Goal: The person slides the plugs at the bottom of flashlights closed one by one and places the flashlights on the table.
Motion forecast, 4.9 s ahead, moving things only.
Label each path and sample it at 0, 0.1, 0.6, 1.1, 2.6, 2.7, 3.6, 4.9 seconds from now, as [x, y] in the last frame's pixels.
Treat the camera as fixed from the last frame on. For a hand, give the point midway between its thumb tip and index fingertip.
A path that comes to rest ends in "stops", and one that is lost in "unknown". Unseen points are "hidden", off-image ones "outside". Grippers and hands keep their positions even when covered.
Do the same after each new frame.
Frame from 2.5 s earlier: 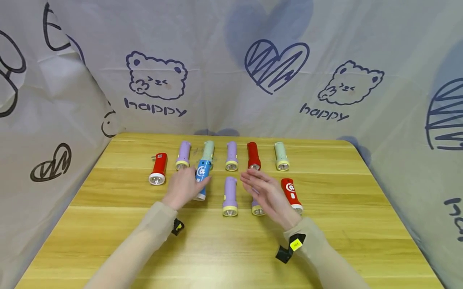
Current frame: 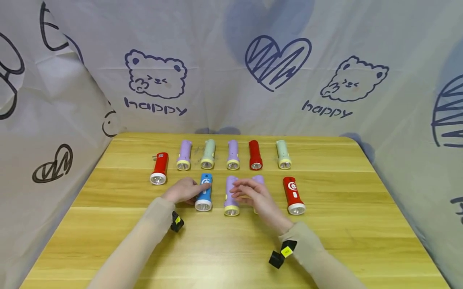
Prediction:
red flashlight with white rim and QR sticker: [160, 169] [160, 169] [160, 169] hidden [160, 170] [159, 172] [160, 180] [206, 173]
left hand: [205, 188] [205, 188] [200, 183] [176, 157] [172, 163] [172, 166] [171, 178] [210, 173]
right hand: [234, 183] [233, 184] [220, 186] [207, 189] [203, 190] [204, 190] [212, 192] [234, 172]

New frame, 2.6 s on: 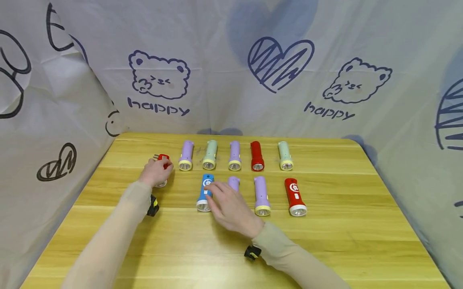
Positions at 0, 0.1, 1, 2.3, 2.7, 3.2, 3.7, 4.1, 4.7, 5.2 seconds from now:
red flashlight with white rim and QR sticker: [162, 170] [161, 171] [162, 180] [208, 173] [215, 173] [218, 175] stops
left hand: [174, 163] [174, 166] [173, 178] [212, 173] [219, 173] [224, 175] stops
right hand: [205, 190] [206, 191] [214, 192] [235, 172] [236, 167] [231, 167] [229, 165] stops

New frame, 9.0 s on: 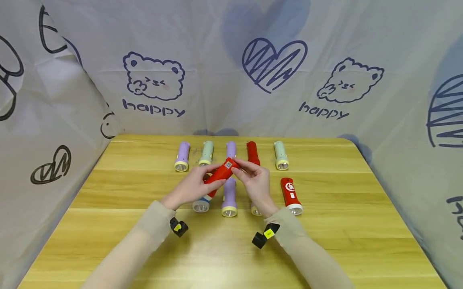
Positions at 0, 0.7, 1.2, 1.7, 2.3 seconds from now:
red flashlight with white rim and QR sticker: [218, 177] [209, 174] [188, 169] [178, 181] [178, 191]
left hand: [226, 173] [214, 169] [193, 164] [184, 176] [182, 186]
right hand: [231, 163] [244, 162] [270, 156] [281, 167] [286, 172]

